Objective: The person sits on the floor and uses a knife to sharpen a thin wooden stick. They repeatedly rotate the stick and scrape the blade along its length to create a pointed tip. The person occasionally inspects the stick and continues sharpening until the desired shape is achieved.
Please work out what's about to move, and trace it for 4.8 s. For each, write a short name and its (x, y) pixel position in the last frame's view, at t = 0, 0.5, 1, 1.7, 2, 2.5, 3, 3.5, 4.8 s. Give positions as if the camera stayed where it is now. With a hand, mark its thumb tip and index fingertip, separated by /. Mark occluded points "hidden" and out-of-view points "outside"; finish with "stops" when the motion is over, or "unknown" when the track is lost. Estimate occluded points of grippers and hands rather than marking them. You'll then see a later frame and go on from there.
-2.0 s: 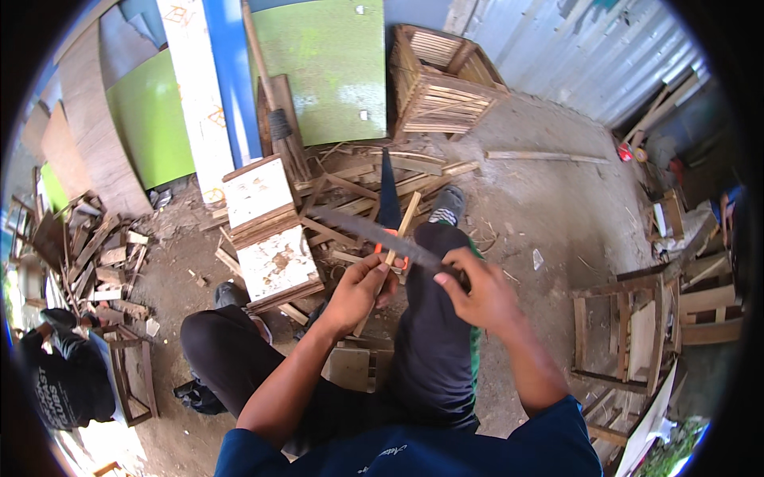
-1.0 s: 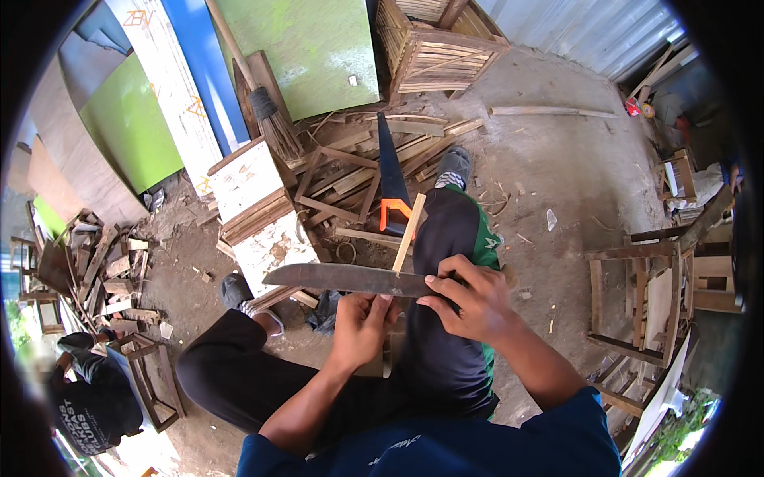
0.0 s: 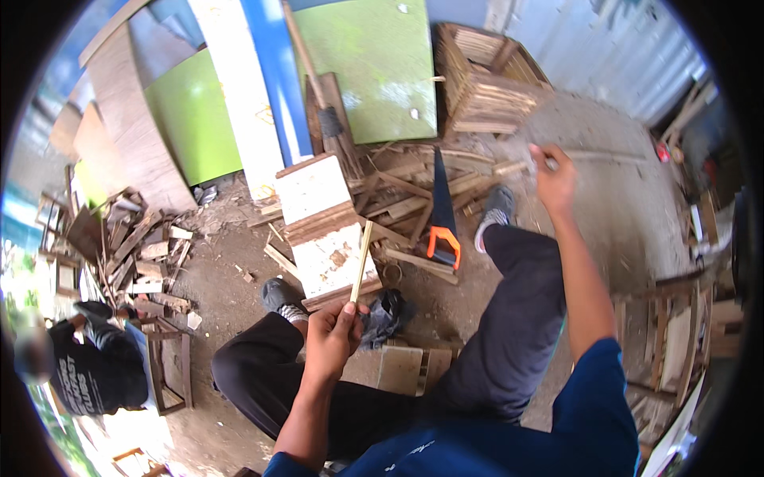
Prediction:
large machete-like knife with wooden handle: (424, 212) (445, 165) (375, 244) (399, 203) (485, 131) (361, 271) (384, 233) (438, 180) (417, 199)
thin wooden stick: (357, 281) (383, 248) (392, 233) (390, 246) (364, 247) (370, 244) (376, 245) (344, 241) (389, 239)
left hand: (357, 302)/(372, 311) (375, 266)/(394, 262) (388, 257)/(400, 272) (383, 275)/(395, 268) (359, 274)/(377, 269) (363, 277)/(377, 284) (373, 266)/(385, 267) (340, 268)/(360, 264) (393, 272)/(396, 250)
right hand: (522, 146)/(529, 151) (462, 213)/(455, 193) (424, 268)/(426, 250) (453, 213)/(454, 205) (487, 174)/(498, 182) (419, 274)/(417, 260) (437, 239)/(436, 220) (458, 220)/(470, 220) (444, 213)/(459, 218)

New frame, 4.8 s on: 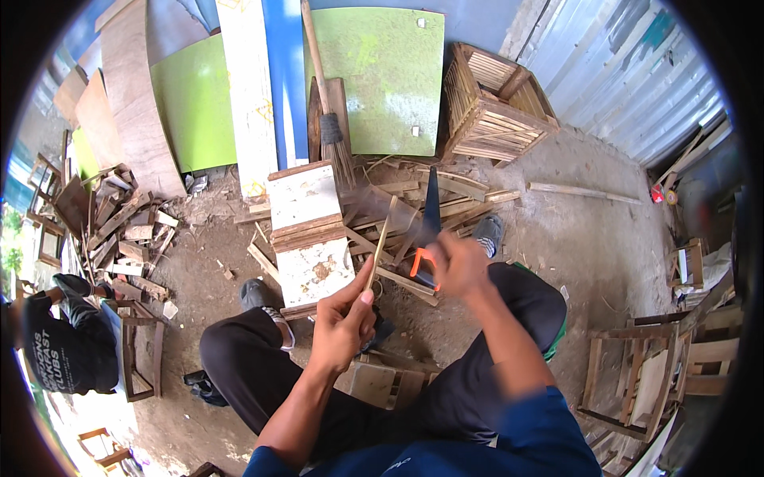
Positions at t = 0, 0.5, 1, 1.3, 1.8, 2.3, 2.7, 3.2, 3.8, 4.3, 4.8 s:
large machete-like knife with wooden handle: (408, 222) (387, 228) (353, 282) (488, 171) (445, 186) (418, 183) (437, 176) (453, 183) (421, 209) (343, 262) (332, 278)
thin wooden stick: (376, 262) (365, 262) (367, 260) (371, 270) (383, 268) (402, 272) (331, 253) (312, 271) stops
left hand: (376, 297)/(382, 274) (356, 285)/(363, 258) (352, 286)/(365, 266) (351, 305)/(359, 272) (377, 287)/(388, 277) (404, 275)/(406, 265) (335, 252)/(329, 248) (291, 261)/(290, 247) (295, 269)/(293, 264) (293, 278)/(300, 272) (242, 283)/(289, 293)
right hand: (434, 240)/(448, 246) (432, 265)/(431, 227) (416, 293)/(390, 274) (482, 199)/(481, 178) (437, 228)/(428, 221) (409, 230)/(405, 222) (428, 219)/(422, 214) (442, 217)/(435, 212) (418, 241)/(412, 241) (372, 285)/(358, 267) (363, 300)/(349, 285)

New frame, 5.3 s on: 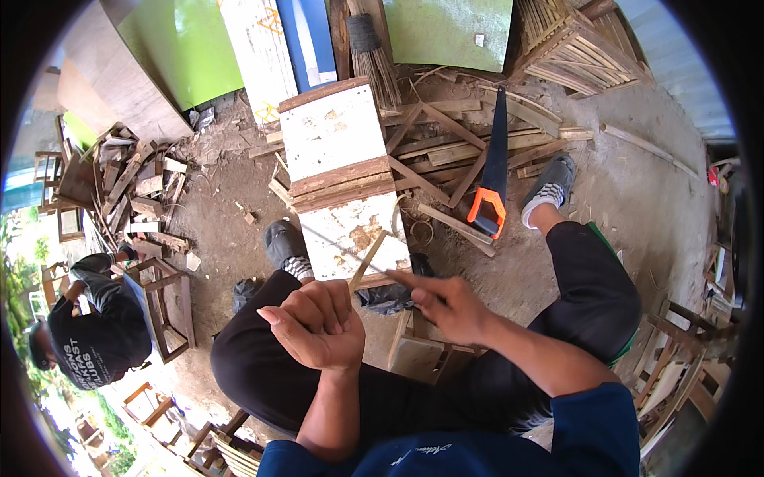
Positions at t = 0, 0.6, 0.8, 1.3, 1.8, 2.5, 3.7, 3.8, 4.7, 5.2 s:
large machete-like knife with wooden handle: (368, 265) (374, 255) (342, 291) (345, 289) (367, 278) (349, 277) (341, 286) (343, 280) (346, 262) (343, 270)
thin wooden stick: (359, 274) (355, 271) (351, 274) (363, 275) (373, 279) (369, 272) (358, 278) (362, 276) (328, 279) (337, 283)
left hand: (250, 313)/(312, 336) (240, 322)/(308, 344) (234, 324)/(299, 341) (253, 333)/(317, 348) (276, 339)/(338, 346) (255, 322)/(321, 331) (262, 332)/(321, 338) (266, 331)/(324, 338) (227, 305)/(286, 317) (239, 310)/(291, 322)
right hand: (409, 294)/(389, 271) (410, 287)/(393, 267) (394, 314)/(368, 289) (399, 318)/(374, 288) (402, 308)/(382, 282) (394, 309)/(373, 282) (392, 312)/(371, 286) (392, 312)/(372, 287) (387, 293)/(367, 267) (382, 292)/(362, 269)

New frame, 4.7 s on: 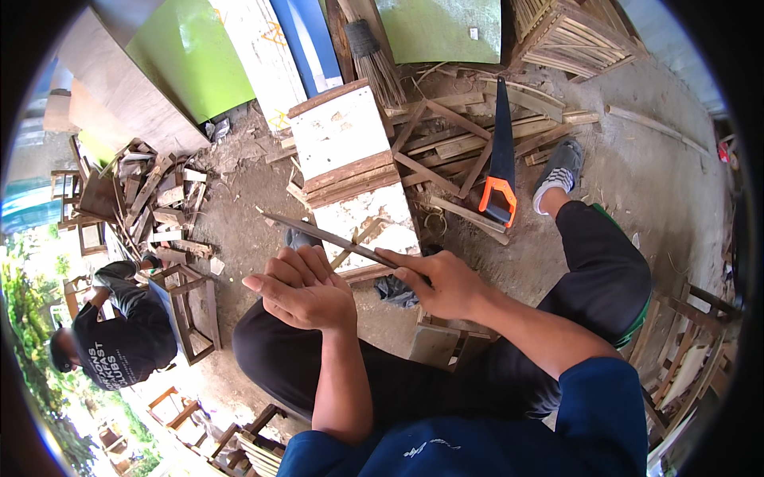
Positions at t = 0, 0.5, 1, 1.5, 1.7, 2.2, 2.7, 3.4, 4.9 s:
large machete-like knife with wooden handle: (358, 249) (355, 257) (382, 243) (386, 234) (391, 231) (400, 249) (404, 251) (412, 237) (368, 286)
thin wooden stick: (338, 260) (347, 263) (345, 261) (346, 262) (343, 263) (368, 276) (370, 274) (372, 278) (375, 266)
left hand: (247, 285)/(301, 297) (257, 290)/(306, 302) (252, 286)/(306, 299) (258, 287)/(308, 303) (253, 289)/(305, 303) (275, 294)/(327, 313) (273, 299)/(322, 317) (284, 306)/(334, 324) (274, 317)/(332, 334)
right hand: (397, 277)/(378, 254) (393, 276)/(373, 256) (409, 257)/(394, 244) (417, 252)/(401, 237) (422, 244)/(407, 229) (444, 269)/(425, 254) (442, 265)/(423, 250) (451, 252)/(439, 244) (419, 301)/(400, 281)

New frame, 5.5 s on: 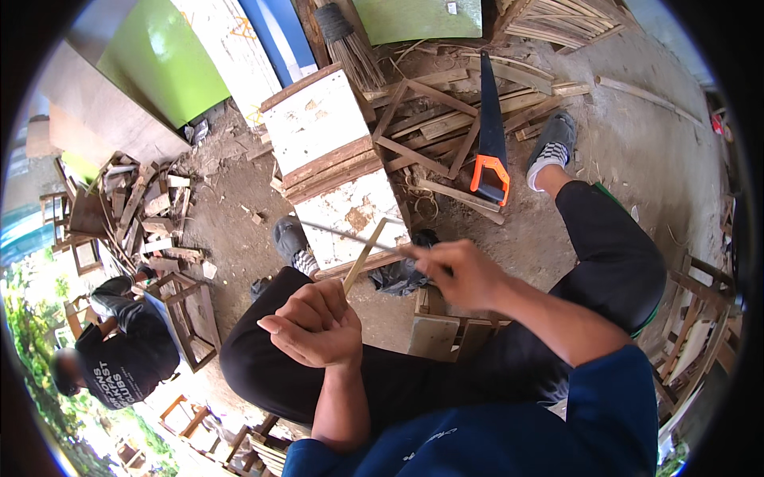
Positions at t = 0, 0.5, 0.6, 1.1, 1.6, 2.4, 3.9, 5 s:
large machete-like knife with wooden handle: (384, 247) (383, 239) (375, 265) (391, 227) (402, 227) (535, 119) (572, 60) (611, 81)
thin wooden stick: (355, 272) (354, 269) (359, 263) (348, 269) (343, 279) (338, 166) (389, 108) (444, 83)
left hand: (255, 324)/(318, 333) (250, 321)/(314, 332) (257, 321)/(319, 332) (246, 304)/(305, 320) (249, 299)/(301, 314) (168, 186)/(197, 212) (325, 114)/(341, 104) (274, 119)/(323, 73)
right hand: (413, 273)/(396, 254) (418, 274)/(400, 260) (419, 282)/(405, 271) (431, 248)/(423, 232) (439, 244)/(425, 233) (518, 148)/(508, 161) (534, 109)/(522, 96) (580, 99)/(567, 78)

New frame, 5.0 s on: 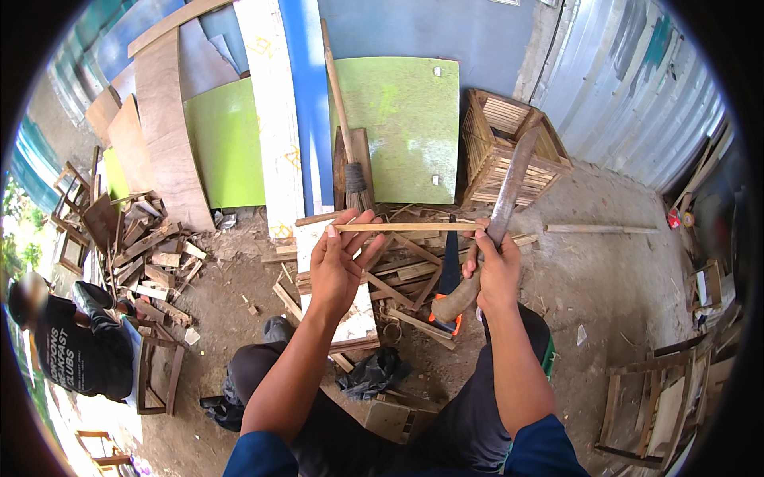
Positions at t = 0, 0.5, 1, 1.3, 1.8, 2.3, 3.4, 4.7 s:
large machete-like knife with wooden handle: (500, 217) (500, 217) (497, 215) (495, 213) (385, 309) (352, 340) (347, 340) (369, 327)
thin wooden stick: (408, 227) (406, 228) (399, 229) (395, 230) (344, 315) (340, 331) (340, 334) (339, 320)
left hand: (329, 225)/(354, 211) (326, 225)/(349, 214) (320, 227)/(339, 217) (319, 225)/(333, 222) (326, 324)/(336, 320) (315, 356)/(332, 345) (331, 361)/(333, 347) (333, 341)/(328, 332)
right hand: (480, 231)/(476, 222) (478, 232)/(476, 223) (474, 234)/(469, 226) (472, 235)/(467, 227) (406, 330)/(397, 324) (386, 363)/(368, 341) (386, 365)/(365, 341) (401, 342)/(387, 332)

